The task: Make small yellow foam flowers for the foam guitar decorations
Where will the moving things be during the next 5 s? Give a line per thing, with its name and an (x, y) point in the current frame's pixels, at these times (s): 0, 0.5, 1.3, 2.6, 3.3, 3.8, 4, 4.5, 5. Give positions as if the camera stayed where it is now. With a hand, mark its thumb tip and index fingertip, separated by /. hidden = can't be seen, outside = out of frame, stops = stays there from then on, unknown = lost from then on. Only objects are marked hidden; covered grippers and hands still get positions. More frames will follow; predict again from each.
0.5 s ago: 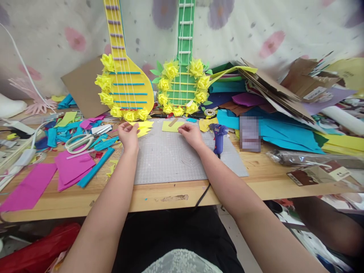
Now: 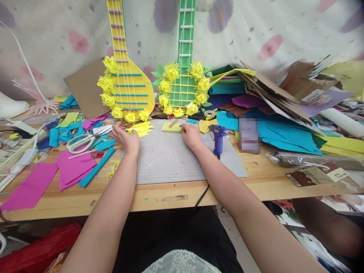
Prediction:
small yellow rectangular sheet: (172, 127) (170, 131) (166, 139) stops
left hand: (133, 132)/(122, 123) (157, 138)/(155, 120) (162, 138)/(158, 132) (160, 137)/(161, 137) (165, 141)/(161, 137) (155, 142)/(161, 138) (154, 140)/(159, 135) (161, 139)/(162, 136) (162, 138)/(162, 133)
right hand: (184, 131)/(179, 127) (184, 131)/(179, 123) (174, 136)/(174, 127) (177, 134)/(174, 129) (174, 138)/(173, 135) (179, 138)/(173, 135) (182, 137)/(176, 132) (173, 140)/(167, 131) (172, 134)/(170, 136)

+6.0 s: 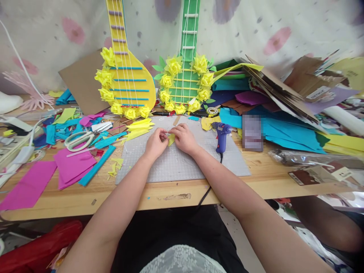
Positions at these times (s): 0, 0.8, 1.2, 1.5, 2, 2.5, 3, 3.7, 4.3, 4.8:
small yellow rectangular sheet: (171, 138) (166, 126) (170, 128) stops
left hand: (168, 140)/(167, 134) (163, 135)/(160, 126) (163, 137)/(164, 134) (164, 137)/(164, 137) (163, 138)/(164, 137) (167, 136)/(164, 137) (167, 136)/(164, 137) (168, 138)/(168, 136) (159, 139)/(166, 135) (163, 137)/(164, 136)

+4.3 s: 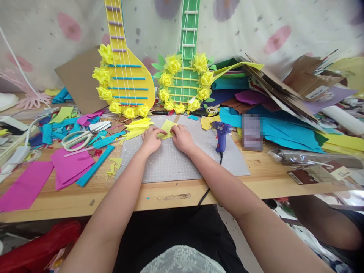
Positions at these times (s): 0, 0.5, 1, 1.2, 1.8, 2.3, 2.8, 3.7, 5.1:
left hand: (158, 139)/(166, 135) (162, 136)/(164, 136) (165, 139)/(165, 131) (166, 137)/(165, 124) (163, 141)/(166, 126) (167, 135)/(167, 135) (169, 134)/(170, 128) (169, 135)/(169, 127) (168, 135)/(169, 135)

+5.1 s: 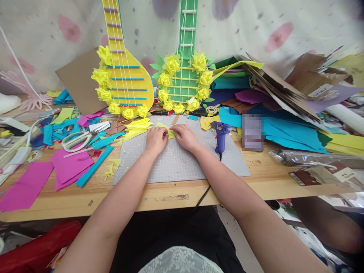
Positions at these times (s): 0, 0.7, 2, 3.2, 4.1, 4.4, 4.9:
left hand: (167, 135)/(168, 135) (167, 135)/(169, 135) (169, 137)/(169, 136) (161, 133)/(164, 128) (161, 129)/(159, 125) (161, 130)/(159, 126) (164, 138)/(165, 138)
right hand: (176, 133)/(169, 129) (174, 136)/(168, 133) (174, 136)/(169, 134) (175, 133)/(175, 128) (177, 135)/(172, 126) (172, 136)/(167, 137) (171, 137)/(171, 138)

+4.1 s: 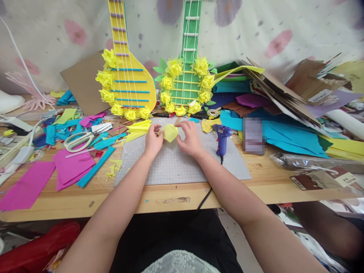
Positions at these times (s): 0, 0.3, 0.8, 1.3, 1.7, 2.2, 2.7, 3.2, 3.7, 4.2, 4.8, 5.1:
left hand: (163, 131)/(161, 127) (162, 131)/(161, 128) (165, 140)/(166, 140) (165, 139)/(166, 140) (167, 138)/(166, 140) (167, 139)/(168, 138) (168, 138)/(169, 138) (161, 138)/(166, 133) (163, 135)/(165, 134) (168, 139)/(171, 139) (171, 137)/(172, 128) (171, 136)/(172, 128)
right hand: (179, 137)/(174, 128) (174, 138)/(169, 139) (173, 139)/(172, 140) (172, 137)/(174, 139) (172, 136)/(175, 139) (172, 136)/(174, 137) (177, 137)/(175, 132) (182, 138)/(175, 134) (175, 137)/(171, 133) (180, 135)/(175, 137) (181, 138)/(176, 133) (178, 137)/(175, 134)

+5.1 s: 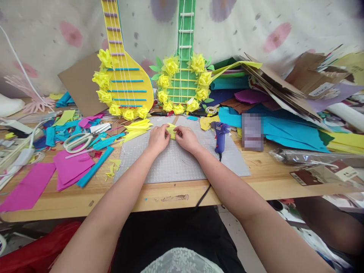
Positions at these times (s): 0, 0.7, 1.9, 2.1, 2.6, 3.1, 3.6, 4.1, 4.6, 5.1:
left hand: (169, 135)/(170, 127) (169, 135)/(171, 130) (161, 135)/(167, 125) (163, 135)/(167, 124) (165, 139)/(167, 120) (163, 136)/(165, 123) (162, 134)/(161, 119) (163, 138)/(167, 129) (164, 138)/(164, 130) (164, 137)/(162, 128)

